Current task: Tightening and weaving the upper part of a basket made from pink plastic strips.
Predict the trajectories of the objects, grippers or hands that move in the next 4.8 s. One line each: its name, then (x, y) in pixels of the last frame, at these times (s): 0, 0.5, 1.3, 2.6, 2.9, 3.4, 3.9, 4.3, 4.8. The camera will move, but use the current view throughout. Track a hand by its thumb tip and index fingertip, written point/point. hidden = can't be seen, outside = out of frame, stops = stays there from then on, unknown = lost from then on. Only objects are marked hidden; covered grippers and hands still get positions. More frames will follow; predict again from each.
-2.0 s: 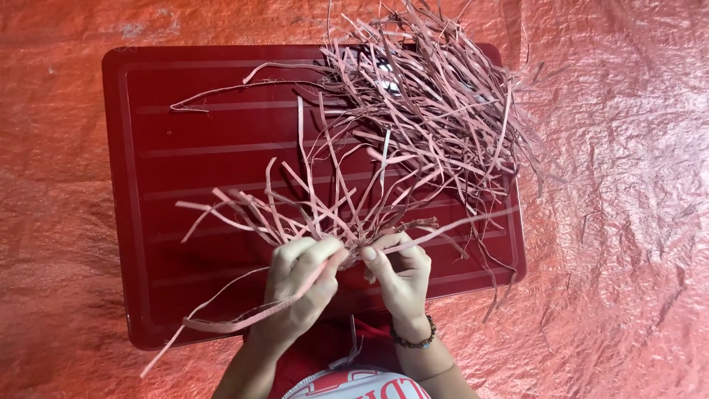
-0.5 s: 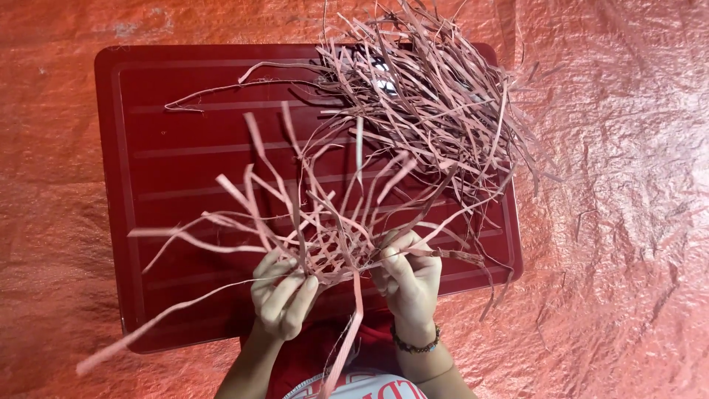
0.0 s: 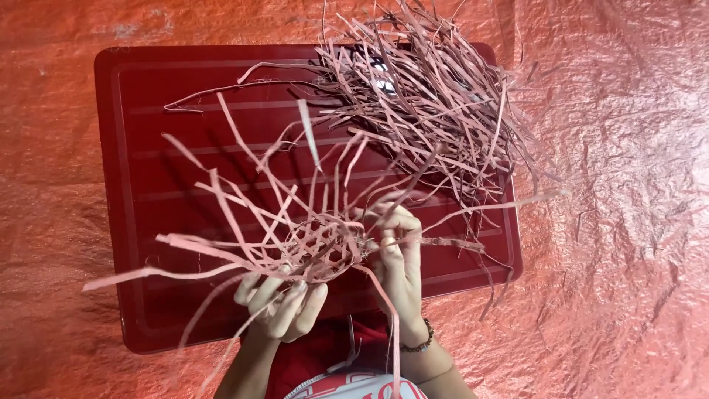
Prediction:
partly woven pink strip basket: (321, 245) (328, 245) (306, 243) (331, 230) (330, 237) (341, 232) (324, 231) (311, 227) (310, 225)
left hand: (318, 274)/(320, 288) (264, 273)/(252, 252) (256, 222)/(259, 200) (296, 251)/(293, 229) (301, 245)/(311, 220) (295, 245)/(301, 222) (330, 278)/(321, 261) (312, 250)/(298, 235) (318, 236)/(293, 221)
right hand: (385, 239)/(384, 229) (406, 261)/(408, 241) (357, 260)/(362, 248) (381, 226)/(414, 206) (373, 241)/(424, 225) (395, 239)/(438, 237) (334, 237)/(365, 222) (332, 237)/(338, 219) (328, 220)/(346, 208)

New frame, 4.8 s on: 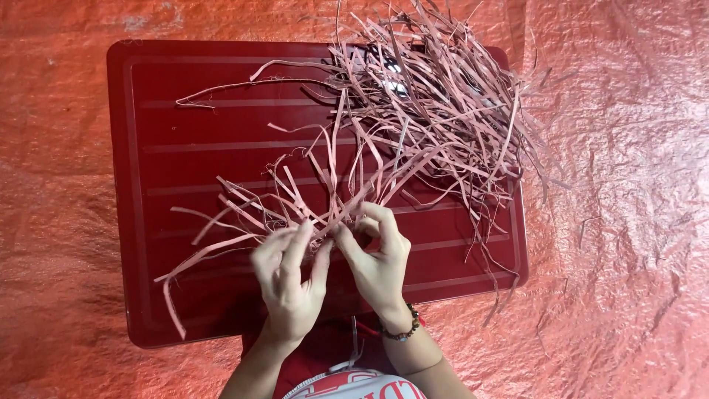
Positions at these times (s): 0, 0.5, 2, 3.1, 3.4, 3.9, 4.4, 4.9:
left hand: (326, 241)/(303, 226) (323, 233)/(290, 214) (359, 269)/(338, 227) (326, 254)/(333, 233) (321, 247)/(339, 226) (323, 258)/(319, 254) (328, 258)/(328, 248) (326, 250)/(326, 240)
right hand: (337, 225)/(356, 214) (334, 226)/(358, 211) (342, 228)/(333, 218) (346, 229)/(337, 220) (351, 227)/(339, 213) (349, 234)/(338, 221) stops

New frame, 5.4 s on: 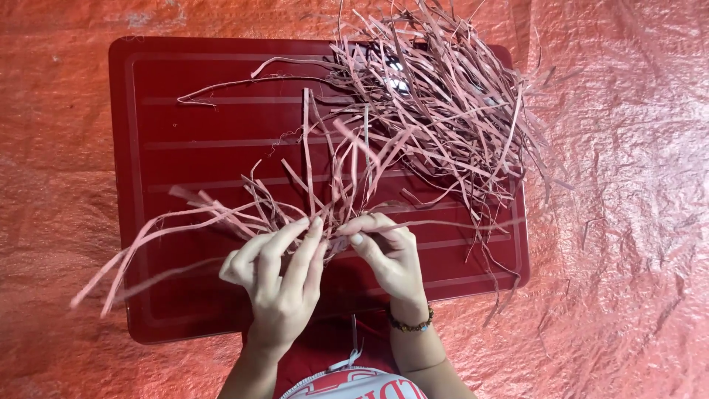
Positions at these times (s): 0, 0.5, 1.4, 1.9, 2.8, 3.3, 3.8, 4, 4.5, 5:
left hand: (324, 240)/(320, 224) (313, 234)/(318, 237) (343, 276)/(302, 261) (328, 258)/(310, 243) (337, 255)/(322, 228) (305, 243)/(300, 225) (304, 247)/(273, 238) (300, 240)/(246, 242) (338, 280)/(303, 244) (338, 265)/(323, 248)
right hand: (352, 232)/(344, 230) (349, 234)/(343, 235) (352, 231)/(361, 224) (361, 223)/(360, 218) (364, 220)/(364, 216) (355, 228)/(354, 223) (351, 232)/(351, 229) (352, 231)/(352, 228) (364, 226)/(363, 221) (367, 223)/(369, 215)

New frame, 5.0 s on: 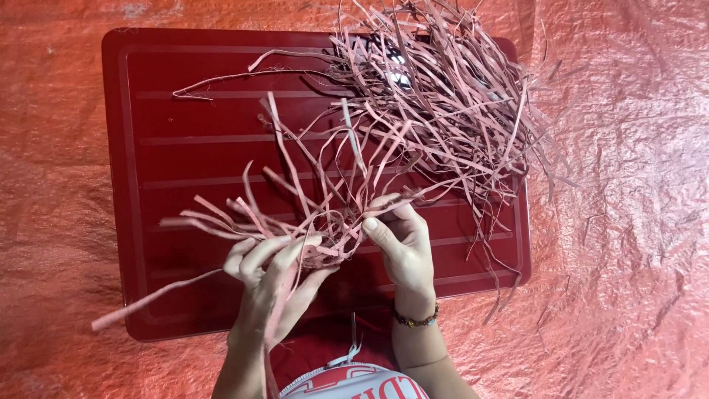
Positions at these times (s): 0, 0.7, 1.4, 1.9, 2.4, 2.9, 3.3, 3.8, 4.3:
partly woven pink strip basket: (318, 238) (319, 231) (319, 230) (317, 233) (295, 256) (292, 245) (323, 263) (309, 255) (310, 239)
left hand: (337, 264)/(322, 247) (322, 270)/(277, 278) (308, 263)/(283, 250) (273, 286)/(216, 247) (221, 219)/(256, 183) (229, 220)/(265, 192) (310, 276)/(305, 254) (335, 324)/(298, 313) (319, 257)/(307, 243)
right hand: (367, 221)/(369, 213) (378, 214)/(382, 210) (373, 216)/(377, 212) (383, 220)/(385, 215) (353, 281)/(356, 285) (346, 286)/(355, 287) (372, 277)/(375, 262) (333, 260)/(338, 250) (325, 255)/(338, 236)

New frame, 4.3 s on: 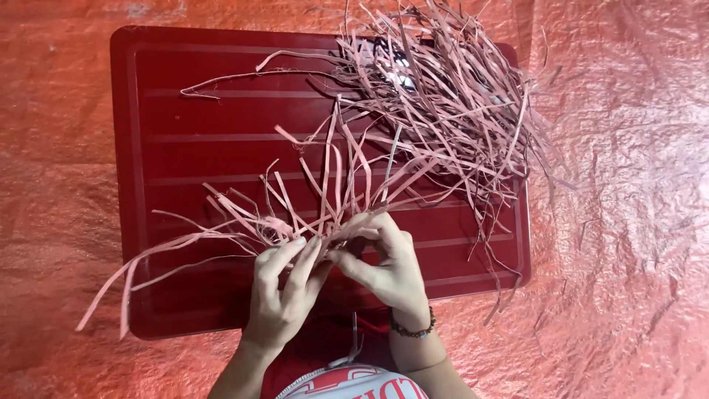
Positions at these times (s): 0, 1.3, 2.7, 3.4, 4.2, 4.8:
left hand: (324, 257)/(313, 243) (320, 260)/(304, 262) (324, 263)/(320, 247) (327, 268)/(316, 253) (327, 265)/(334, 258) (340, 277)/(330, 257)
right hand: (331, 254)/(344, 235) (335, 238)/(341, 218) (339, 247)/(337, 235) (348, 241)/(348, 243) (355, 227)/(354, 231) (355, 232)/(359, 227)

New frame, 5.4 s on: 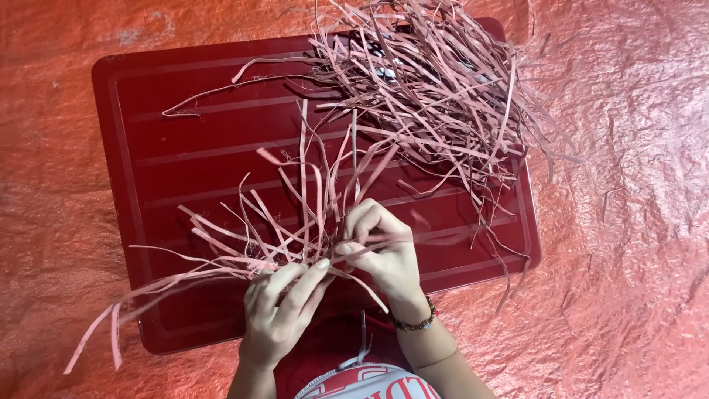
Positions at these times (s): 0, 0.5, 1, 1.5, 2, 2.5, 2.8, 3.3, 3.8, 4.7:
partly woven pink strip basket: (302, 250) (295, 252) (307, 268) (302, 253) (288, 234) (283, 237) (280, 239) (284, 243) (291, 244) (302, 238)
left hand: (325, 275)/(318, 266) (311, 269)/(297, 259) (323, 291)/(316, 291) (325, 276)/(306, 265) (310, 251)/(303, 231) (302, 253)/(292, 240) (304, 252)/(291, 237) (311, 267)/(314, 259) (321, 270)/(294, 254) (318, 254)/(301, 239)
right hand: (338, 244)/(360, 247) (349, 233)/(348, 222) (369, 251)/(374, 246) (358, 222)/(358, 221) (337, 213)/(336, 212) (326, 217)/(326, 214) (324, 216)/(327, 221) (308, 261)/(310, 243) (317, 249)/(313, 250) (321, 255)/(319, 245)

